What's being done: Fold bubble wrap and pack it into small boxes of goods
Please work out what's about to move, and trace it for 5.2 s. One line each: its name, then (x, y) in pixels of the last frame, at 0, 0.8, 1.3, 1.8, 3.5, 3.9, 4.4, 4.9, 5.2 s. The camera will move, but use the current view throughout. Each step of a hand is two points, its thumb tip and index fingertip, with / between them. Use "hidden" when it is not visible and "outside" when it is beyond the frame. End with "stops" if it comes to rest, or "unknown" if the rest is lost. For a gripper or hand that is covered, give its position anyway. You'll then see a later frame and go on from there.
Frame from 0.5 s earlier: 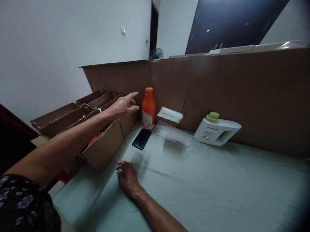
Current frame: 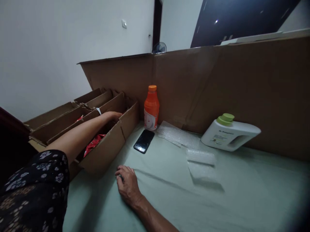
bubble wrap piece: hidden hidden hidden hidden (96, 107) (180, 107) (201, 133) stops
bubble wrap piece: hidden hidden hidden hidden hidden hidden (61, 120) (62, 102) (146, 95)
left hand: (131, 112)/(129, 111) (87, 106)/(88, 106) (81, 125)/(81, 124) unknown
right hand: (119, 179)/(113, 177) (120, 175)/(114, 176) (120, 174)/(115, 175) (119, 175)/(115, 176) (119, 178)/(114, 176) (120, 174)/(115, 174) stops

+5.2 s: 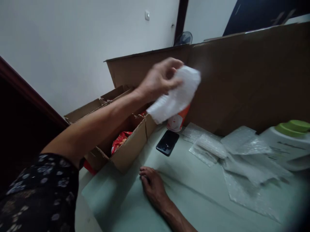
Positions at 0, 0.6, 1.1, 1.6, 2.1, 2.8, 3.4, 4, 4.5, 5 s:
small cardboard box with red snack packets: (125, 144) (125, 144) (125, 144) (125, 144) (125, 144) (125, 144) (125, 144) (125, 144) (112, 150) hidden
bubble wrap piece: (254, 169) (254, 169) (254, 169) (254, 169) (254, 169) (251, 165) (255, 161) (254, 173) stops
bubble wrap piece: (245, 142) (245, 142) (245, 142) (245, 142) (245, 142) (249, 142) (257, 145) (254, 143) stops
bubble wrap piece: (176, 94) (186, 136) (186, 136) (186, 136) (189, 140) (201, 143) (202, 151) (196, 150) stops
bubble wrap piece: hidden hidden hidden (159, 69) (224, 147) (228, 145) (230, 148) (225, 150) stops
left hand: (180, 75)/(183, 68) (122, 95)/(121, 95) unknown
right hand: (143, 176)/(138, 175) (144, 177)/(139, 177) (144, 177)/(139, 177) (139, 181)/(136, 179) (154, 206)/(151, 197) (236, 168)/(237, 154) (234, 173)/(229, 161) (160, 146)/(156, 135) (135, 136)/(131, 136) unknown

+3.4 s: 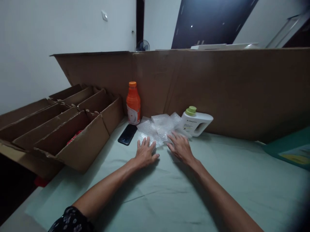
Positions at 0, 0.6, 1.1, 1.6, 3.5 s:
small cardboard box with red snack packets: (75, 142) (75, 142) (65, 146) hidden (159, 151)
bubble wrap piece: (175, 131) (174, 138) (174, 138) (174, 138) hidden
left hand: (158, 156)/(155, 142) (76, 173)/(54, 165) (72, 165)/(47, 160) unknown
right hand: (168, 143)/(166, 136) (117, 135)/(114, 126) (91, 130)/(87, 130) outside/(172, 221) (222, 165)/(228, 153)

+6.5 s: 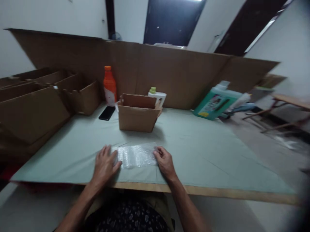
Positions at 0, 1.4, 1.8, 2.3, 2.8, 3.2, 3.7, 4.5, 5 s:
long bubble wrap strip: (136, 156) (136, 144) (133, 145) (134, 145) (136, 158) (140, 169) (136, 160) (136, 153) (135, 151)
left hand: (117, 161)/(116, 152) (124, 127)/(121, 117) (121, 150)/(125, 144) (114, 147)/(115, 141) (104, 143)/(105, 142) (134, 133)/(137, 129) (120, 188)/(129, 164) (129, 174)/(132, 157) (129, 166)/(131, 156)
right hand: (154, 151)/(154, 150) (148, 124)/(150, 121) (132, 149)/(127, 141) (168, 146)/(167, 143) (158, 160)/(157, 155) (150, 196)/(145, 191) (149, 178)/(142, 175) (143, 172)/(137, 171) (143, 171)/(138, 166)

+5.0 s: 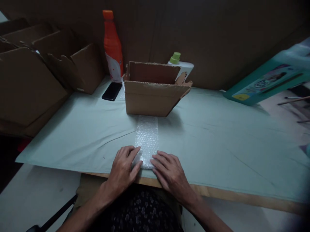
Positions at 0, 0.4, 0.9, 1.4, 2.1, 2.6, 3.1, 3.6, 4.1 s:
small cardboard box with red snack packets: (154, 90) (154, 90) (154, 90) (154, 90) (154, 90) (156, 93) (157, 125) (154, 124) (153, 126)
long bubble wrap strip: (147, 143) (145, 144) (145, 153) (146, 150) (151, 153) (168, 148) (209, 111) (186, 118) (172, 122)
left hand: (139, 161)/(142, 149) (136, 156)/(140, 145) (136, 164)/(140, 148) (138, 158)/(140, 142) (140, 159)/(144, 138) (143, 91)/(147, 90) (134, 140)/(146, 136) (134, 139)/(146, 136) (117, 145)/(104, 127)
right hand: (157, 169)/(150, 163) (157, 163)/(153, 154) (157, 166)/(152, 157) (153, 157)/(148, 150) (158, 157)/(157, 140) (179, 146)/(177, 133) (212, 108)/(206, 98) (170, 120)/(168, 124) (192, 148)/(192, 133)

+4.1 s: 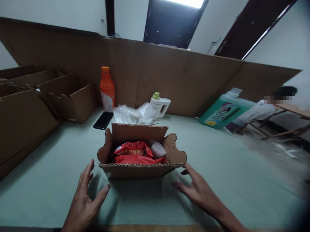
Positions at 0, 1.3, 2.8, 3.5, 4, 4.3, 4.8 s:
small cardboard box with red snack packets: (140, 155) (129, 156) (221, 130) hidden hidden hidden hidden
small cardboard box with red goods: (70, 99) (70, 99) (70, 99) (70, 99) (80, 100) (79, 106) (78, 106)
long bubble wrap strip: (157, 150) (152, 157) hidden hidden hidden hidden hidden
left hand: (104, 179)/(92, 159) (109, 174)/(98, 156) (124, 177)/(129, 165) (69, 122)/(66, 110) (73, 101)/(75, 102) (65, 116)/(59, 104) (51, 131)/(50, 116)

